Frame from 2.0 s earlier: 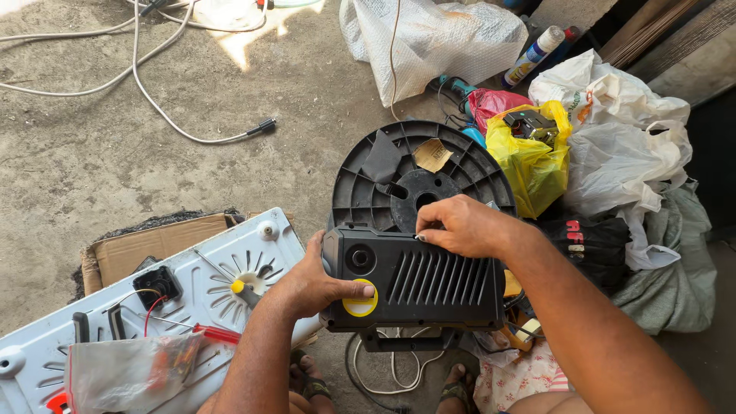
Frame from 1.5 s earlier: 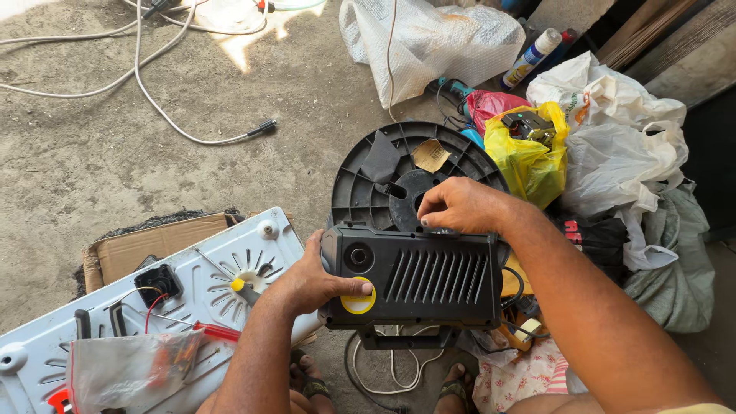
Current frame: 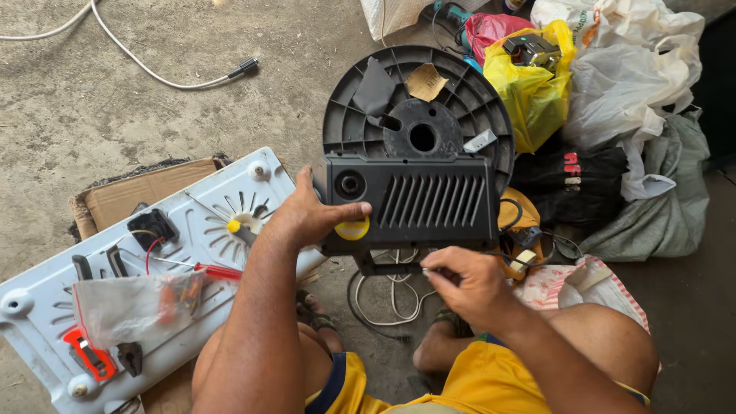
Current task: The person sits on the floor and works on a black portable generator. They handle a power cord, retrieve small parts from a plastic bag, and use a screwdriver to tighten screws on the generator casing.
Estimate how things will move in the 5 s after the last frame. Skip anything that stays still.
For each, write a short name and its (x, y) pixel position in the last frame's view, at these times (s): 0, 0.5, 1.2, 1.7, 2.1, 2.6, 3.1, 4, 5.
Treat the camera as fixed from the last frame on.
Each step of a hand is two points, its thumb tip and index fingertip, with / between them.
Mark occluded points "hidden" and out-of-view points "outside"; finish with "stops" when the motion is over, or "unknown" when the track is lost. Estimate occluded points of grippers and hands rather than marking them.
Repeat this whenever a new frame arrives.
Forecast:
left hand: (368, 212)/(301, 168) (368, 204)/(297, 174) (368, 202)/(308, 177) (368, 201)/(311, 180) (368, 204)/(316, 180) (368, 206)/(313, 187) (370, 198)/(315, 187) (375, 206)/(312, 185) (380, 205)/(307, 181)
right hand: (427, 266)/(426, 257) (405, 265)/(406, 258) (414, 268)/(411, 263) (400, 267)/(403, 263) (404, 270)/(405, 265) (409, 271)/(410, 261) (390, 90)/(366, 73) (381, 88)/(395, 83) (377, 84)/(381, 82)

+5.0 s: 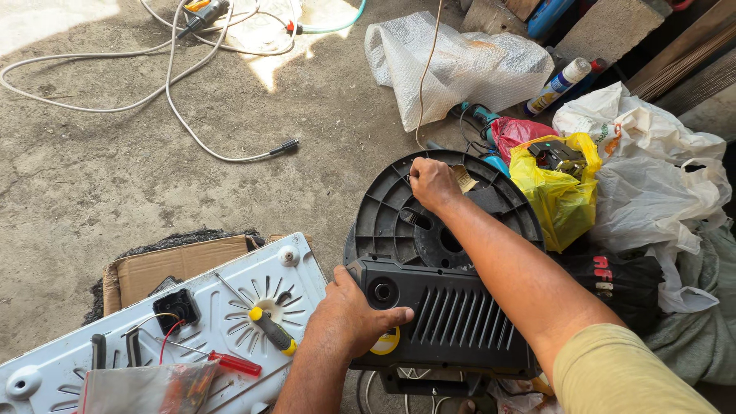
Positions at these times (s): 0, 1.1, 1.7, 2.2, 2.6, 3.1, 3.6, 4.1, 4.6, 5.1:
black portable generator: (443, 322) (442, 321) (440, 322) (442, 323) (442, 323) (441, 322) (441, 322) (440, 319) (438, 318) (436, 308)
small silver screws: hidden hidden hidden hidden hidden hidden hidden hidden (541, 232) (561, 345)
left hand: (412, 319)/(337, 275) (413, 317)/(335, 272) (413, 319)/(334, 273) (412, 318)/(334, 272) (412, 318)/(335, 272) (413, 317)/(335, 273) (414, 318)/(334, 271) (413, 316)/(334, 270) (406, 307)/(339, 279) (384, 290)/(368, 294)
right hand: (413, 177)/(417, 175) (402, 180)/(413, 184) (403, 182)/(408, 185) (423, 162)/(428, 175) (414, 203)/(410, 193) (420, 203)/(420, 200) (417, 203)/(415, 198) (422, 205)/(420, 205) (547, 226)/(542, 233) (570, 345)/(568, 342)

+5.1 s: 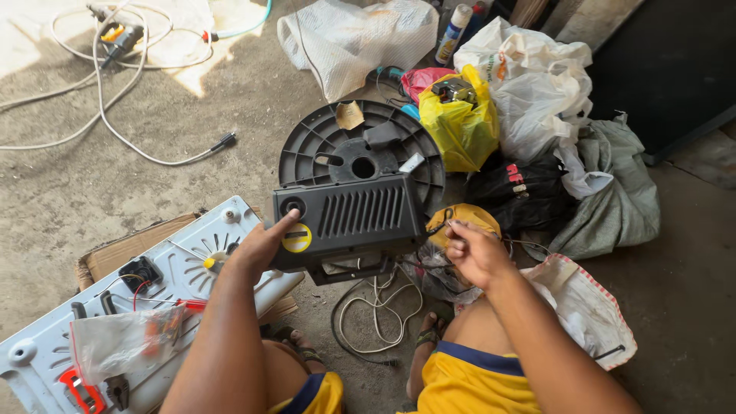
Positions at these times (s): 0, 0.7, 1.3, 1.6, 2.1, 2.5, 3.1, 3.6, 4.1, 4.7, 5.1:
small silver screws: (450, 225) (440, 217) (454, 247) (461, 258) hidden hidden hidden (397, 268) (395, 260) (391, 282) (389, 299)
left hand: (295, 212)/(295, 228) (302, 243)/(312, 245) (292, 234)/(291, 240) (290, 231)/(298, 236) (287, 217)/(294, 220) (280, 227)/(289, 231) (284, 226)/(291, 229) (280, 222)/(287, 229) (286, 219)/(278, 228) (289, 217)/(274, 229) (288, 219)/(273, 231)
right hand: (455, 223)/(454, 221) (449, 221)/(445, 216) (449, 234)/(445, 229) (456, 241)/(449, 245) (433, 308)/(434, 309) (424, 293)/(432, 290) (418, 289)/(427, 290) (401, 267)/(402, 267) (397, 259)/(403, 262) (424, 261)/(420, 267) (390, 291)/(382, 285)

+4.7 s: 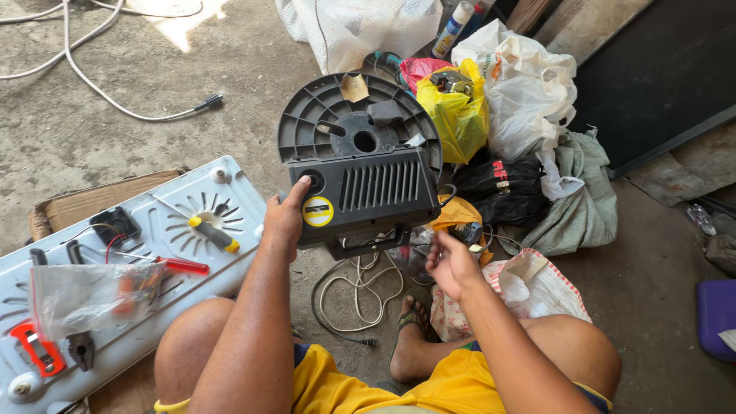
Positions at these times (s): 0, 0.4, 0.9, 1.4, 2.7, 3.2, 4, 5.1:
small silver screws: (401, 255) (400, 270) (403, 263) (405, 257) (353, 246) (341, 246) hidden hidden
right hand: (431, 238)/(426, 243) (403, 263)/(394, 257) (389, 271)/(374, 245) (405, 251)/(396, 249) (351, 247)/(348, 239) (339, 247)/(341, 243) (357, 263)/(347, 243) (341, 257)/(350, 246)

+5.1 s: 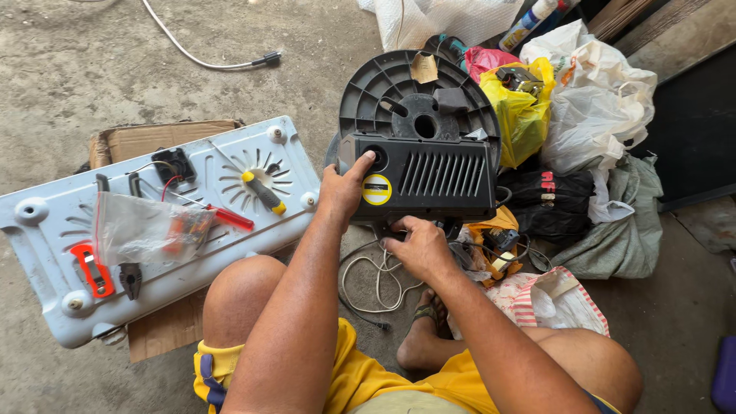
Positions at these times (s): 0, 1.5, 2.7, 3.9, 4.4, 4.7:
black portable generator: (419, 179) (409, 192) (390, 196) (443, 195) stops
small silver screws: hidden (505, 177) (486, 216) hidden hidden hidden
left hand: (370, 156)/(333, 167) (351, 160)/(351, 167) (341, 165)/(349, 175) (392, 230)/(389, 227) (355, 227)/(349, 223) (345, 222)/(341, 217)
right hand: (387, 240)/(395, 231) (514, 177)/(507, 173) (490, 222)/(494, 215) (512, 209)/(462, 200) (539, 181)/(529, 172) (552, 179)/(544, 172)

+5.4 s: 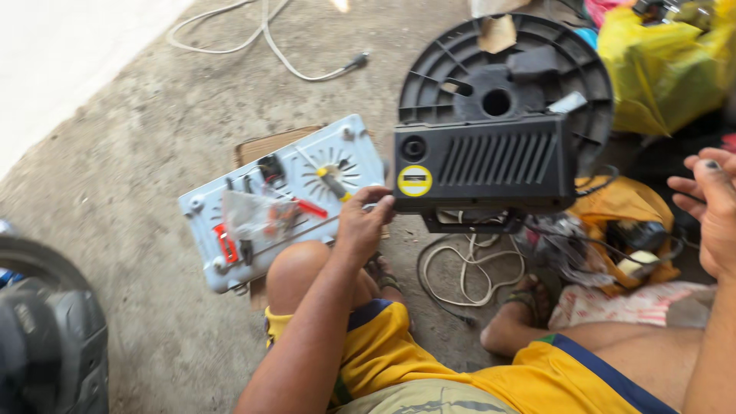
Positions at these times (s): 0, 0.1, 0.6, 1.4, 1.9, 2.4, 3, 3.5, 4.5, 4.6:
black portable generator: (483, 167) (483, 167) (483, 167) (483, 167) (469, 163) (476, 159) (475, 159) (474, 158) stops
yellow and grey screwdriver: (329, 179) (329, 179) (333, 172) (452, 232) (541, 244) (522, 236) (512, 228) (483, 204) (484, 199) (480, 196)
left hand: (391, 199)/(390, 193) (394, 202)/(393, 194) (341, 170)/(306, 171) (446, 237)/(449, 234) (473, 223)/(471, 217) (478, 223)/(475, 215) (479, 222)/(476, 216) (478, 221)/(478, 213) (474, 217)/(475, 212) (474, 217)/(476, 213)
right hand: (702, 168)/(703, 158) (690, 169)/(686, 158) (626, 151)/(626, 143) (471, 272)/(474, 235) (559, 270)/(574, 243) (533, 254)/(548, 229) (521, 241)/(531, 216) (471, 211)/(467, 184) (470, 205)/(475, 166) (474, 201)/(477, 168)

